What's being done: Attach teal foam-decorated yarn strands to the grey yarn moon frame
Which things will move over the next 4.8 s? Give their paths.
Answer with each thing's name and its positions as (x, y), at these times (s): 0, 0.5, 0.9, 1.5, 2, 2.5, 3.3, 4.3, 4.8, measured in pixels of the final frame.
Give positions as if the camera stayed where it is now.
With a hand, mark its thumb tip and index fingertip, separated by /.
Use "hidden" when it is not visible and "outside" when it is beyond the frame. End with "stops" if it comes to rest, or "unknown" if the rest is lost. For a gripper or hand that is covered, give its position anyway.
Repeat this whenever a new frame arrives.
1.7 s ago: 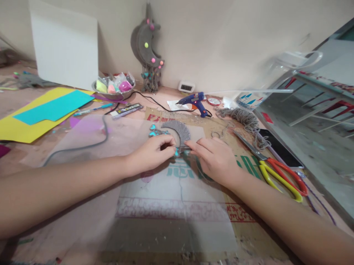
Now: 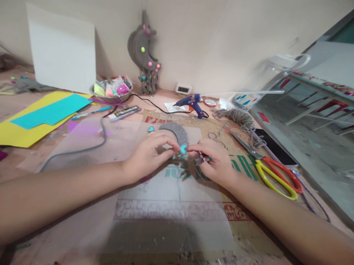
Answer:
yarn strand with teal heart and star: (183, 149) (180, 151) (182, 149) (181, 150) (178, 149) (175, 151) (180, 149) (181, 152) (180, 152)
small metal thread snips: (204, 157) (204, 154) (199, 155) (199, 155) (202, 141) (196, 131) (190, 132) stops
right hand: (194, 153)/(186, 152) (193, 151)/(191, 154) (185, 151)/(180, 144) (185, 152)/(183, 150) (194, 144)/(190, 136) (198, 138)/(194, 122) (184, 153)/(182, 149) (183, 154)/(182, 155) (181, 157)/(182, 154)

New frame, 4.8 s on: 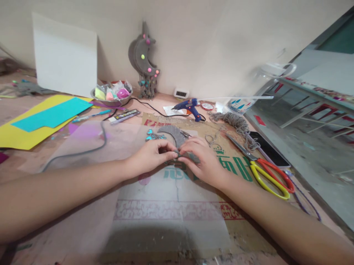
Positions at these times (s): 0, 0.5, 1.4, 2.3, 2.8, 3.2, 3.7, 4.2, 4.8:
yarn strand with teal heart and star: (178, 154) (179, 151) (179, 153) (179, 155) (179, 152) (178, 151) (175, 146) stops
small metal thread snips: (186, 135) (186, 135) (186, 135) (186, 135) (186, 134) (192, 132) (182, 151) stops
left hand: (177, 154)/(177, 156) (177, 153)/(175, 151) (176, 154)/(177, 152) (178, 150)/(177, 157) (177, 150)/(171, 157) (177, 148)/(171, 157) (175, 142)/(169, 151) stops
right hand: (179, 158)/(180, 156) (186, 146)/(182, 148) (179, 159)/(181, 152) (184, 155)/(182, 158) (191, 140)/(184, 135) (199, 134)/(192, 127) (185, 154)/(180, 142) stops

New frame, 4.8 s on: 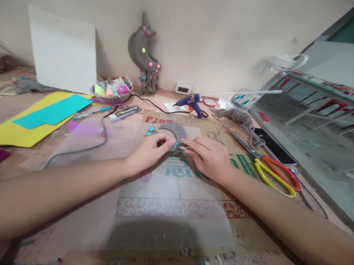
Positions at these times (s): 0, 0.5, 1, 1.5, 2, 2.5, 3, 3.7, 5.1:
yarn strand with teal heart and star: (177, 144) (177, 144) (177, 145) (176, 148) (179, 150) (183, 145) (180, 148) (177, 149) (177, 152)
small metal thread snips: (184, 148) (184, 147) (185, 147) (187, 148) (203, 146) (197, 145) (195, 145) (184, 146) (185, 149)
right hand: (187, 149)/(183, 142) (186, 150)/(183, 142) (185, 150)/(183, 143) (186, 150)/(185, 144) (187, 149)/(188, 142) (187, 144)/(187, 150) (189, 148)/(186, 142) (187, 149)/(185, 142) (187, 151)/(185, 145)

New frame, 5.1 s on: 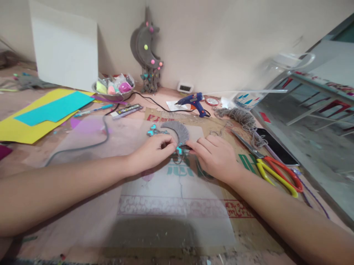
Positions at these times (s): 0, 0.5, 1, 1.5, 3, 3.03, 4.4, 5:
small metal thread snips: (187, 148) (187, 149) (188, 149) (189, 149) (207, 138) (207, 141) (205, 132) (205, 132)
left hand: (175, 145)/(171, 152) (175, 146)/(172, 154) (175, 146)/(172, 154) (174, 145)/(172, 152) (180, 143)/(173, 153) (180, 143)/(173, 153) (183, 151)/(180, 149) (184, 154)/(180, 153)
right hand: (190, 150)/(187, 144) (190, 150)/(187, 145) (189, 150)/(187, 145) (190, 150)/(187, 144) (195, 138)/(194, 127) (191, 144)/(191, 131) (188, 146)/(184, 146) (186, 148)/(182, 147)

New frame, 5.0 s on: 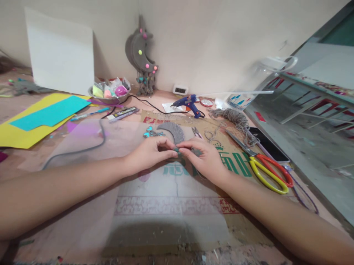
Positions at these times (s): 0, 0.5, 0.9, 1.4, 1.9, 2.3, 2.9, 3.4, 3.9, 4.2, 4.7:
grey yarn crescent moon frame: (176, 131) (176, 131) (176, 131) (176, 131) (176, 131) (176, 131) (176, 131) (176, 131) (176, 131) (183, 126) (180, 129)
yarn strand with teal heart and star: (178, 151) (178, 151) (178, 152) (177, 146) (179, 154) (180, 156) (179, 157) (178, 159) (185, 153) (185, 155) (182, 156)
left hand: (179, 154)/(175, 153) (178, 153)/(176, 155) (179, 153)/(175, 156) (176, 147)/(172, 152) (178, 148)/(182, 147) (179, 151)/(184, 146) (182, 171)/(172, 171) (171, 151)/(175, 146) (183, 151)/(182, 141) (180, 149)/(184, 132) (175, 122)/(174, 119)
right hand: (180, 148)/(177, 147) (182, 149)/(181, 150) (182, 149)/(180, 150) (190, 137)/(185, 141) (198, 137)/(191, 139) (198, 138)/(190, 141) (185, 140)/(181, 145) (190, 143)/(184, 149) (190, 140)/(185, 148) (191, 143)/(188, 153) (186, 145)/(185, 154)

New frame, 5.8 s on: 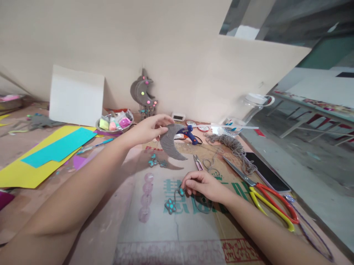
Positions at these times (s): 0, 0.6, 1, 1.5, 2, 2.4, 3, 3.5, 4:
grey yarn crescent moon frame: (168, 142) (171, 144) (177, 147) (193, 151) (199, 155) (197, 133) (207, 150) (203, 154) (200, 155)
yarn strand with teal heart and star: (180, 192) (180, 192) (181, 192) (181, 191) (178, 185) stops
left hand: (168, 130)/(174, 125) (167, 130)/(176, 134) (177, 141)/(179, 138) (172, 137)/(177, 136) (185, 164)/(187, 160) (179, 143)/(179, 146) (197, 149)/(192, 141) (195, 150)/(196, 143) (187, 140)/(189, 141)
right hand: (183, 182)/(183, 190) (183, 182)/(183, 190) (183, 182)/(183, 190) (183, 182)/(183, 190) (184, 176)/(179, 172) (201, 153)/(196, 161) (204, 159)/(211, 168) (202, 165)/(200, 170) (202, 166)/(202, 172)

